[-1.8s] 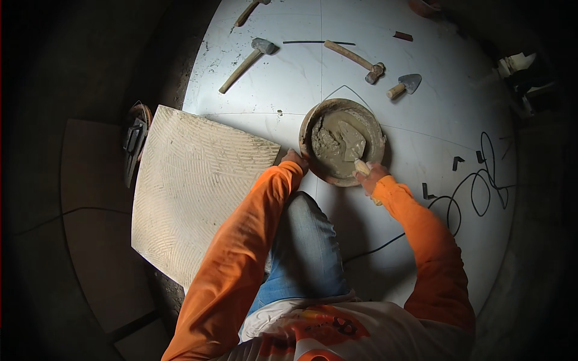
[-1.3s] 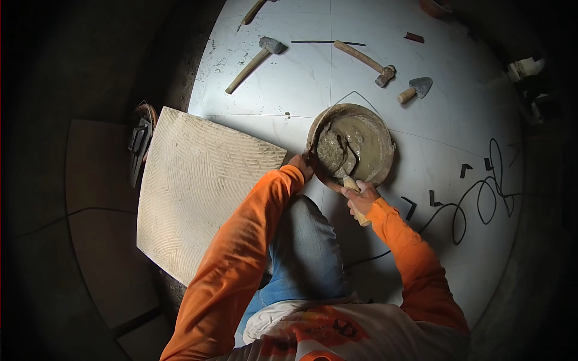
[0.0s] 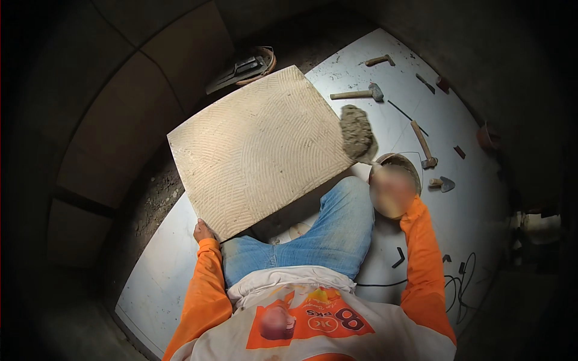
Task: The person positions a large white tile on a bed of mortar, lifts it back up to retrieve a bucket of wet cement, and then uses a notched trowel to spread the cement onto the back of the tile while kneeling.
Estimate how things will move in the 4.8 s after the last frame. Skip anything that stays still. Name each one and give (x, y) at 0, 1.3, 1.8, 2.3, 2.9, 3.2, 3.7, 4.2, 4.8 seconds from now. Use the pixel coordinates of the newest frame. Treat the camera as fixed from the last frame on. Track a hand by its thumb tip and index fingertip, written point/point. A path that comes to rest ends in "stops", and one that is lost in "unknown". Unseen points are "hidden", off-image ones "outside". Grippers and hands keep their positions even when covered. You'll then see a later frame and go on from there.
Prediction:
large square tile with ribbed back: (262, 152) (258, 155) (245, 155) (247, 153) (250, 153) (250, 152) (258, 151) stops
pointed mason's trowel with wooden handle: (368, 158) (369, 137) (406, 205) (396, 209) (388, 200) (393, 199) (377, 163) (264, 155) (265, 152)
left hand: (199, 220)/(207, 221) (198, 223)/(206, 229) (186, 215)/(188, 220) (189, 214)/(191, 220) (190, 215)/(192, 220) (193, 217)/(196, 222) (201, 221)/(204, 221) stops
right hand: (378, 180)/(376, 182) (379, 156)/(370, 156) (406, 215)/(414, 213) (394, 216)/(402, 215) (388, 205)/(383, 210) (395, 206)/(391, 210) (384, 176)/(379, 181) (270, 172)/(278, 158) (273, 172)/(277, 154)

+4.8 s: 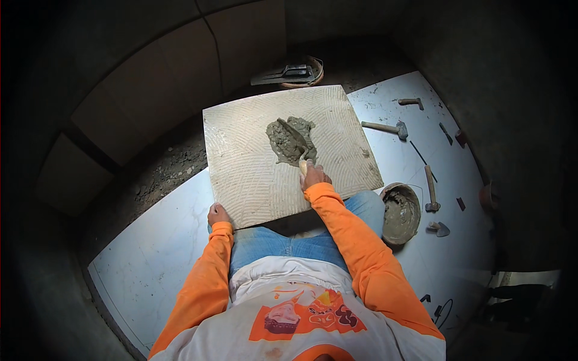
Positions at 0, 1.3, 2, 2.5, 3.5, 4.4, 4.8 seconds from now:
pointed mason's trowel with wooden handle: (302, 156) (362, 154) (408, 231) (398, 234) (324, 159) (400, 202) (393, 231)
right hand: (304, 177)/(312, 161) (368, 167)/(356, 166) (403, 238)/(407, 237) (399, 237)/(397, 241) (319, 178)/(331, 166) (407, 215)/(396, 212) (397, 229)/(396, 231)

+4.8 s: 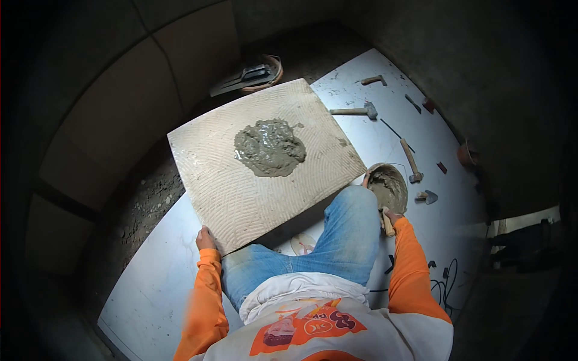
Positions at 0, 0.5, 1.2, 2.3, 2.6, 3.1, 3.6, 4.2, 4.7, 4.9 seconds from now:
large square tile with ribbed back: (264, 161) (251, 172) (254, 166) (259, 164) stops
rectangular notched trowel: (242, 79) (244, 84) (273, 64) (297, 121) (302, 116) (306, 140) (305, 119) stops
left hand: (204, 226)/(211, 230) (204, 243)/(212, 248) (209, 240)/(216, 248) (200, 231)/(207, 241) stops
right hand: (390, 209)/(389, 211) (279, 80)/(280, 69) (280, 71)/(295, 64) (300, 122)/(308, 121) (304, 115)/(312, 114) (310, 135)/(318, 136) (309, 109)/(318, 112) stops

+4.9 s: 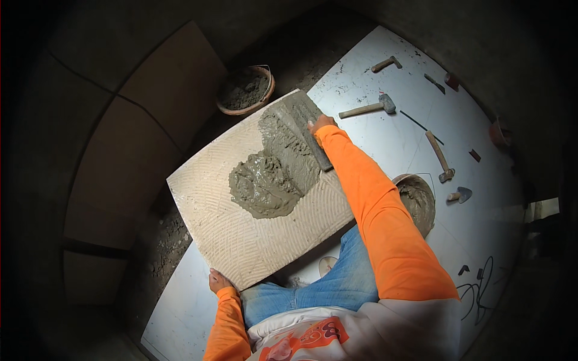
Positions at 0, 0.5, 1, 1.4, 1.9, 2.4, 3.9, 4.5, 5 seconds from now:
rectangular notched trowel: (310, 130) (325, 151) (341, 149) (315, 129) (345, 174) (365, 181) (345, 139) (354, 199) (368, 143)
left hand: (211, 269)/(220, 277) (209, 268)/(217, 270) (208, 270)/(218, 272) (211, 270)/(220, 275) (208, 268)/(217, 268) (206, 269)/(215, 268) (204, 273)/(211, 272) (201, 263)/(209, 261) (201, 266)/(208, 264)
right hand: (309, 125)/(322, 123) (324, 148)/(336, 146) (338, 142)/(352, 139) (312, 121)/(325, 117) (349, 174)/(359, 171) (372, 181)/(380, 182) (350, 131)/(356, 134) (361, 195)/(368, 191) (375, 133)/(378, 145)

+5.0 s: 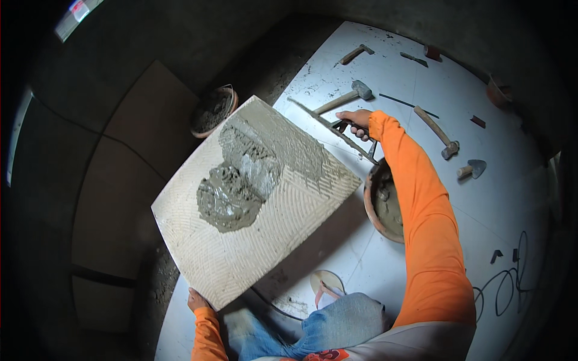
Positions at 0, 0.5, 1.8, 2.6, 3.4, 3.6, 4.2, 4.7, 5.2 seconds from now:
rectangular notched trowel: (334, 129) (361, 140) (361, 254) (399, 168) (364, 148) (346, 160) (315, 150) (321, 165) (259, 184)
left hand: (190, 287)/(199, 286) (188, 292)/(196, 289) (191, 285)/(201, 284) (191, 286)/(200, 283) (189, 288)/(198, 285) (190, 288)/(199, 284) (190, 288)/(198, 284) (194, 293)/(204, 290) (197, 291)/(214, 287)
right hand: (338, 115)/(348, 129) (358, 127)/(375, 133) (374, 264)/(384, 263) (415, 180)/(419, 170) (386, 156)/(389, 142) (368, 168)/(373, 154) (324, 150)/(333, 136) (327, 151)/(346, 158) (264, 197)/(280, 190)

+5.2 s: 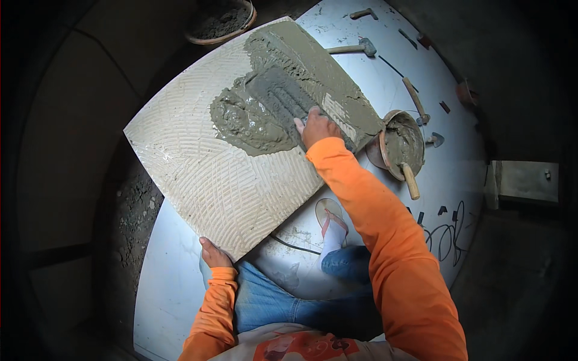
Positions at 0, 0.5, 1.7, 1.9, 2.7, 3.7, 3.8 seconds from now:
large square tile with ribbed back: (251, 126) (253, 127) (249, 134) (239, 140) (243, 147) (257, 128) (256, 128)
rectangular notched trowel: (294, 106) (333, 142) (300, 176) (293, 180) (308, 180) (371, 149) (369, 147)
left hand: (199, 240)/(211, 231) (198, 237)/(208, 227) (200, 235)/(213, 226) (200, 237)/(215, 225) (200, 238)/(215, 224) (193, 229)/(206, 218) (192, 230)/(204, 219)
right hand: (300, 121)/(318, 117) (335, 142)/(351, 144) (307, 173)/(323, 168) (299, 173)/(317, 161) (319, 177)/(329, 162) (387, 153)/(381, 145) (382, 152)/(375, 145)

